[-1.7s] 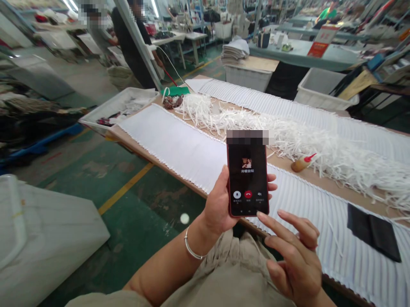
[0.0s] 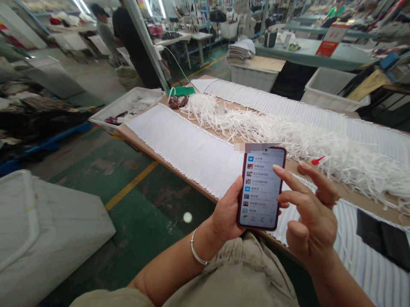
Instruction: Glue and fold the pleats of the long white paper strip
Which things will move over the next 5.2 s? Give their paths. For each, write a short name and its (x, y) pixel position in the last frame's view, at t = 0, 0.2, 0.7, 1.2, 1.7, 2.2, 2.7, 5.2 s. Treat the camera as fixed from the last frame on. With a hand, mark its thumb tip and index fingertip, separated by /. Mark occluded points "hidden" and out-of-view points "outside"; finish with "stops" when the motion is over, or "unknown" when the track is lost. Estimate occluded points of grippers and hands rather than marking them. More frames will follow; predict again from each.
smartphone in red case: (261, 188) (262, 191) (263, 193) (258, 182) (248, 163) (245, 157) (246, 156) (275, 166)
left hand: (243, 176)/(273, 175) (242, 179)/(275, 180) (244, 180)/(280, 184) (241, 172)/(274, 173) (231, 156)/(263, 155) (228, 152)/(258, 149) (229, 149)/(260, 148) (258, 155)/(291, 162)
right hand: (292, 226)/(276, 204) (295, 236)/(277, 210) (339, 274)/(293, 220) (328, 272)/(289, 228) (312, 256)/(280, 224) (303, 247)/(273, 222) (296, 257)/(271, 231) unknown

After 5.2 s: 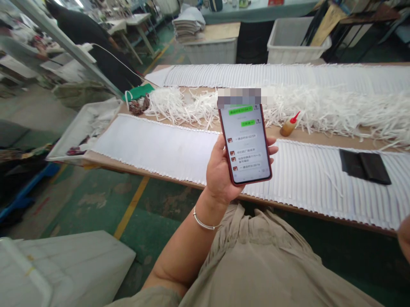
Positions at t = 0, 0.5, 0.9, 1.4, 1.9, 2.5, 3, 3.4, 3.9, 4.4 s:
smartphone in red case: (245, 139) (245, 138) (236, 138) (229, 140) (222, 145) (226, 155) (236, 166) (233, 162) (230, 155) (229, 154)
left hand: (224, 133)/(260, 129) (223, 133)/(258, 126) (215, 135)/(249, 126) (207, 136)/(242, 128) (202, 140)/(234, 131) (204, 152)/(238, 142) (212, 159)/(249, 152) (209, 157)/(247, 148) (205, 150)/(242, 141) (206, 150)/(240, 140)

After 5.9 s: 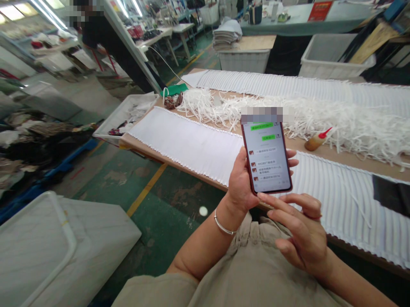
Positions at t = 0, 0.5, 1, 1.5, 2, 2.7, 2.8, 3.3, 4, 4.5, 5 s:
left hand: (246, 146)/(281, 144) (249, 148)/(283, 146) (248, 147)/(284, 146) (242, 142)/(275, 139) (245, 143)/(277, 141) (245, 145)/(278, 144) (246, 146)/(279, 144) (247, 145)/(280, 143) (243, 142)/(272, 140) (244, 144)/(274, 142) (248, 146)/(280, 145)
right hand: (279, 240)/(269, 218) (274, 234)/(266, 216) (277, 241)/(268, 221) (283, 231)/(272, 216) (268, 219)/(260, 202) (271, 231)/(263, 211) (271, 229)/(263, 211) (269, 225)/(262, 207) (305, 222)/(293, 206) (296, 222)/(286, 206) (274, 228)/(266, 209)

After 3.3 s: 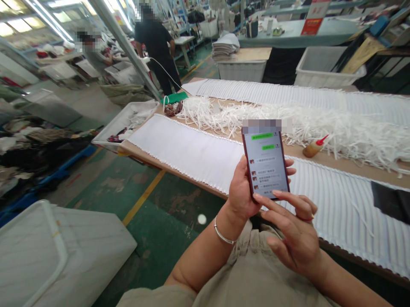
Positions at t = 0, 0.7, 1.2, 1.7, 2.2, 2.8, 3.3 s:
smartphone in red case: (265, 162) (259, 160) (261, 162) (266, 162) (254, 161) (250, 157) (249, 153)
left hand: (246, 155)/(278, 153) (242, 152)/(271, 150) (244, 154)/(273, 152) (247, 156)/(279, 155) (242, 157)/(263, 150) (257, 177)/(262, 157) (265, 182)/(266, 155)
right hand: (270, 238)/(263, 218) (306, 236)/(293, 218) (297, 234)/(286, 218) (275, 242)/(266, 221) (302, 238)/(291, 222) (288, 231)/(281, 221) (282, 230)/(276, 221)

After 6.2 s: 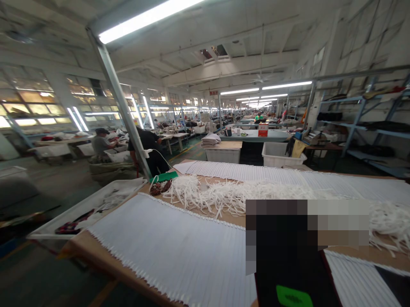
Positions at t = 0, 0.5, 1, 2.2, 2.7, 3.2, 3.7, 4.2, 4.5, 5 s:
smartphone in red case: hidden (285, 271) (274, 255) (256, 263) (255, 259) (259, 252) (266, 242) (255, 241) (254, 244) (256, 248)

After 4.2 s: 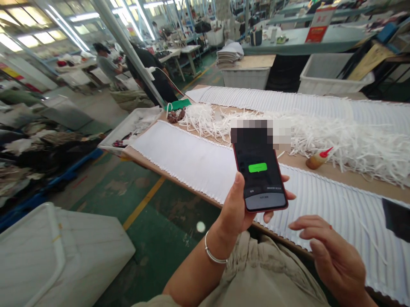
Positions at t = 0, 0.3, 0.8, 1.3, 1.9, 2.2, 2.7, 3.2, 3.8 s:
smartphone in red case: (259, 168) (257, 171) (259, 174) (255, 175) (253, 175) (254, 176) (265, 183) (260, 178) (258, 177)
left hand: (237, 171)/(283, 176) (227, 171)/(277, 172) (225, 172)/(275, 174) (224, 175)/(271, 176) (221, 174)/(269, 176) (222, 177)/(272, 178) (232, 183)/(283, 185) (228, 179)/(279, 182) (227, 178)/(276, 179)
right hand: (310, 243)/(299, 239) (315, 278)/(306, 263) (274, 284)/(267, 255) (258, 277)/(253, 245) (258, 286)/(251, 248) (266, 284)/(257, 247) (274, 269)/(266, 236) (265, 263)/(259, 231) (268, 262)/(262, 232)

